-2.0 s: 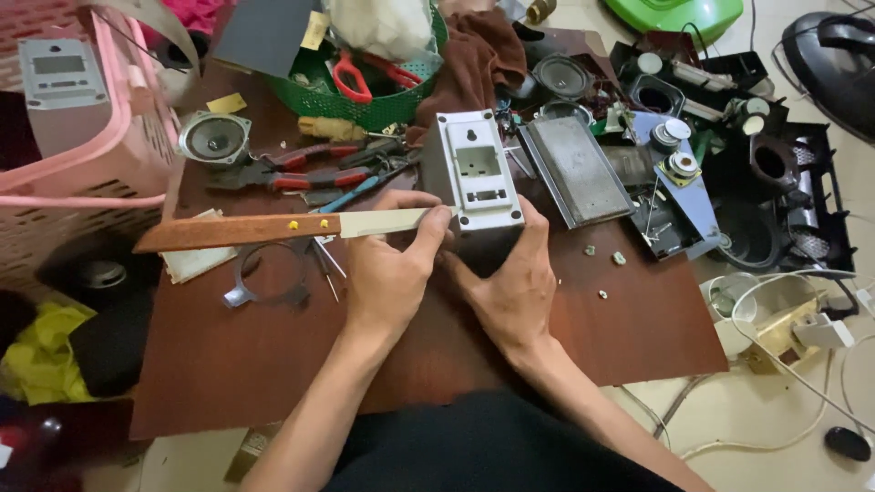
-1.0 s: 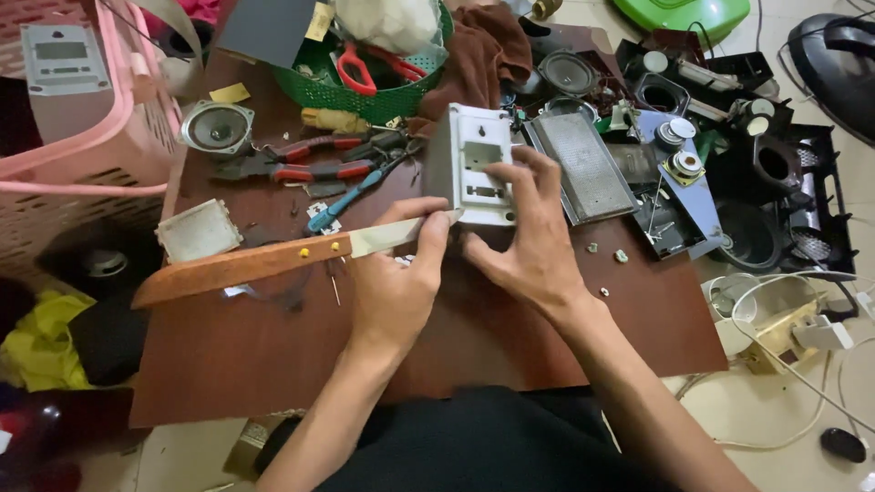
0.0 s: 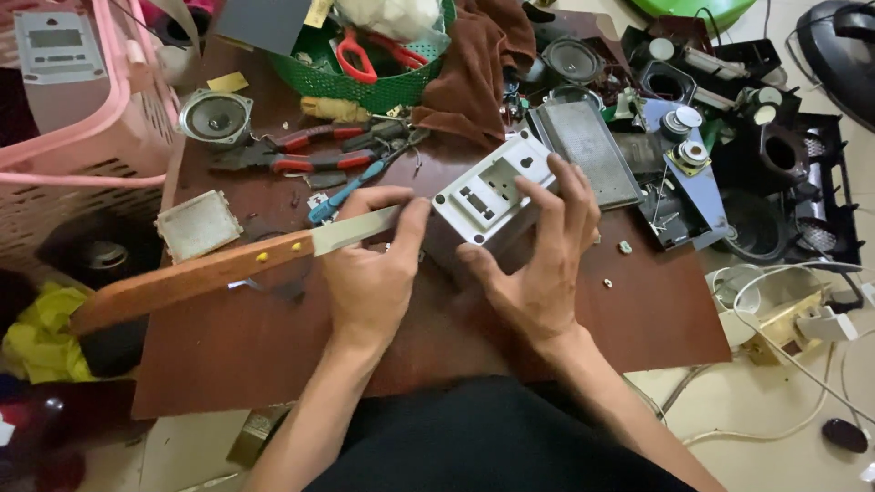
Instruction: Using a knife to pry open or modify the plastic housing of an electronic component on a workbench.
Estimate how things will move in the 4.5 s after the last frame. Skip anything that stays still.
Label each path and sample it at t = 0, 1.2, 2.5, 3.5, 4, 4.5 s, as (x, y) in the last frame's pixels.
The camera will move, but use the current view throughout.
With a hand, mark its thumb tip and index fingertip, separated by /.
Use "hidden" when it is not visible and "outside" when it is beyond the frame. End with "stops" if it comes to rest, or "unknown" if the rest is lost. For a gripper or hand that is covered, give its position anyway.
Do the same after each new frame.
wooden-handled knife: (265, 256) (292, 236) (288, 219) (304, 238) (301, 221) (294, 194)
left hand: (417, 201)/(411, 200) (450, 215)/(456, 204) (436, 187)/(446, 188) (444, 189)/(446, 188) stops
right hand: (464, 246)/(518, 180) (446, 237)/(505, 200) stops

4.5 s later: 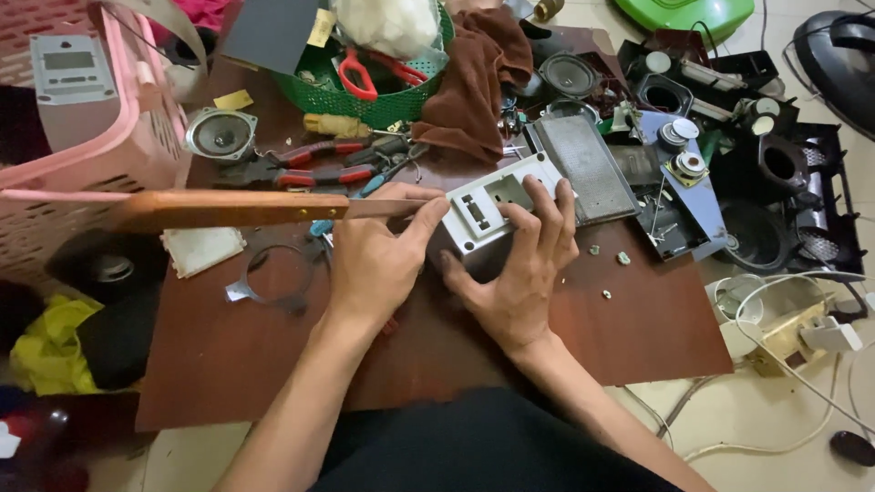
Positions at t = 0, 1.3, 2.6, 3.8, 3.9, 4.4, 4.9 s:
wooden-handled knife: (294, 208) (281, 208) (279, 227) (284, 214) (291, 234) (299, 252) (293, 224)
left hand: (441, 201)/(445, 202) (437, 204)/(437, 210) (437, 203)/(440, 211) (438, 205)/(441, 214) (437, 200)/(440, 211) (443, 211)/(445, 216) (450, 229)/(450, 233)

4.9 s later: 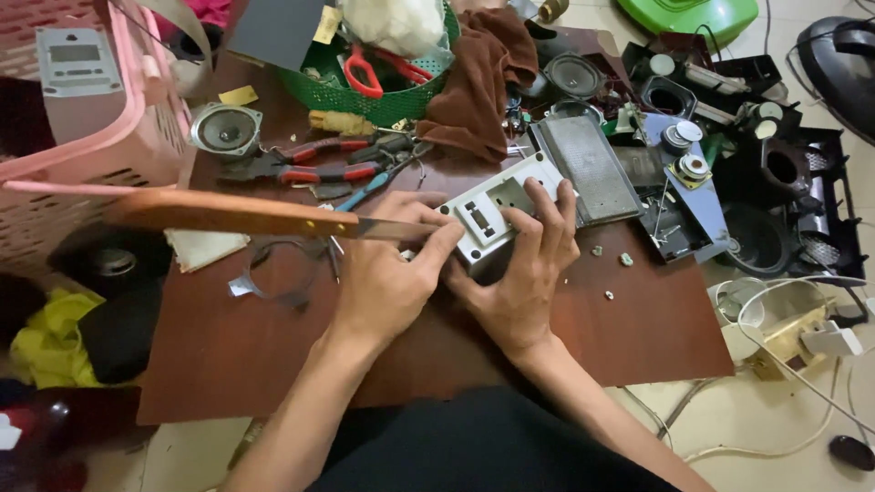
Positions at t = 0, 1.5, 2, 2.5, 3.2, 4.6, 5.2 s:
wooden-handled knife: (298, 220) (285, 249) (279, 269) (272, 272) (403, 363) (401, 338) (412, 341)
left hand: (454, 227)/(454, 232) (439, 220)/(446, 222) (436, 223)/(443, 222) (434, 225)/(436, 217) (418, 257)/(420, 230) (355, 257)/(383, 213) (379, 262)/(387, 207)
right hand: (451, 251)/(502, 216) (447, 254)/(498, 216) (444, 252)/(497, 215) (445, 252)/(497, 214) (445, 250)/(497, 215) (462, 254)/(499, 240) (479, 264)/(498, 207)

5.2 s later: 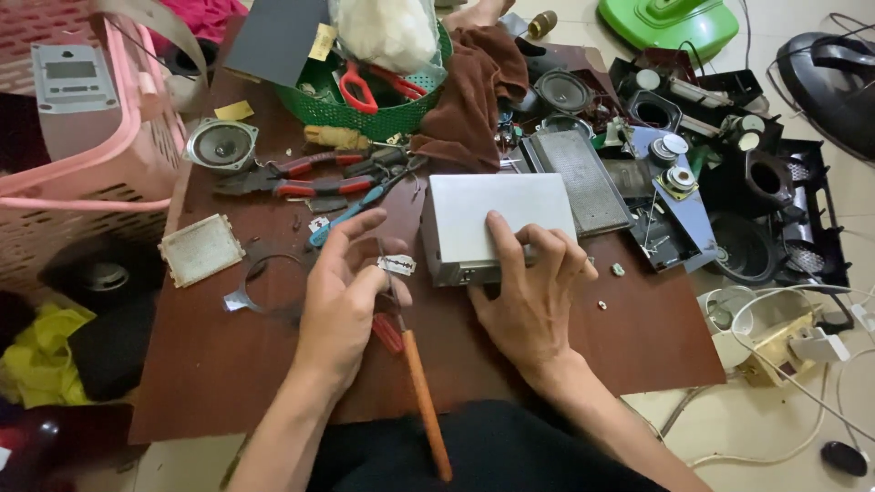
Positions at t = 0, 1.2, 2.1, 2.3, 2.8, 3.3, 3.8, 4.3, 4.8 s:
wooden-handled knife: (412, 353) (412, 393) (388, 350) (380, 358) (393, 333) (401, 334) (396, 339) (411, 336) (419, 321)
left hand: (379, 275)/(386, 220) (421, 264)/(427, 253) (416, 228)/(428, 213) (414, 236)/(426, 232) (421, 220)/(430, 222) (411, 211)/(423, 205) (411, 211)/(416, 221) (415, 206)/(419, 230) (418, 209)/(423, 229)
right hand: (477, 275)/(495, 219) (476, 268)/(548, 199) (474, 265)/(544, 197) (473, 266)/(544, 198) (476, 263)/(543, 197) (475, 266)/(543, 201) (423, 236)/(467, 166) (433, 233)/(470, 172) (435, 231)/(471, 169)

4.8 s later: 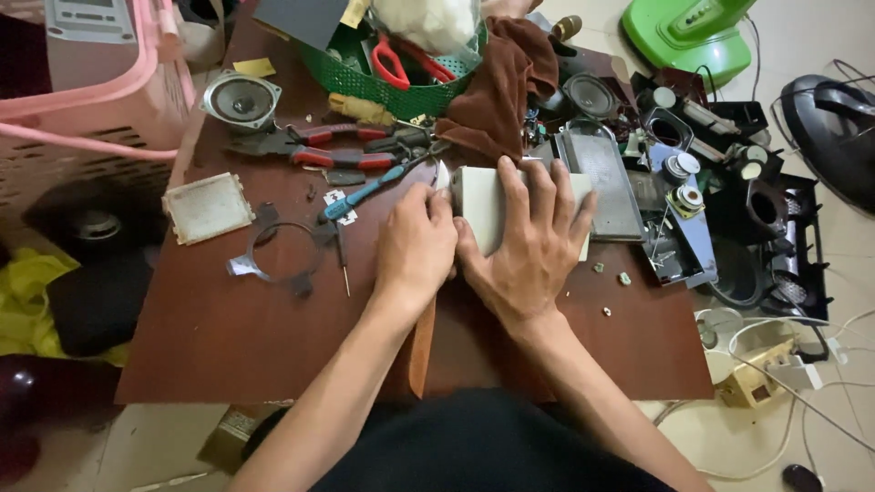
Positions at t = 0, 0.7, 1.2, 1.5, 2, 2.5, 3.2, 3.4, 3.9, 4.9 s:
wooden-handled knife: (428, 309) (431, 321) (436, 318) (429, 308) (427, 312) (415, 311) (423, 313) (421, 316) (422, 334) (405, 311)
left hand: (441, 195)/(442, 216) (444, 193)/(441, 215) (440, 193)/(442, 221) (442, 196)/(443, 222) (441, 206)/(441, 226) (419, 206)/(429, 231) (431, 219)/(441, 241) (437, 216)/(432, 217) (434, 221)/(433, 226) (435, 204)/(433, 218)
right hand: (461, 219)/(505, 160) (462, 220)/(503, 162) (459, 217)/(502, 160) (460, 216)/(504, 162) (461, 217)/(506, 161) (452, 211)/(458, 188) (543, 208)/(534, 230) (558, 267)/(558, 285) (460, 232)/(515, 150) (451, 244)/(523, 160)

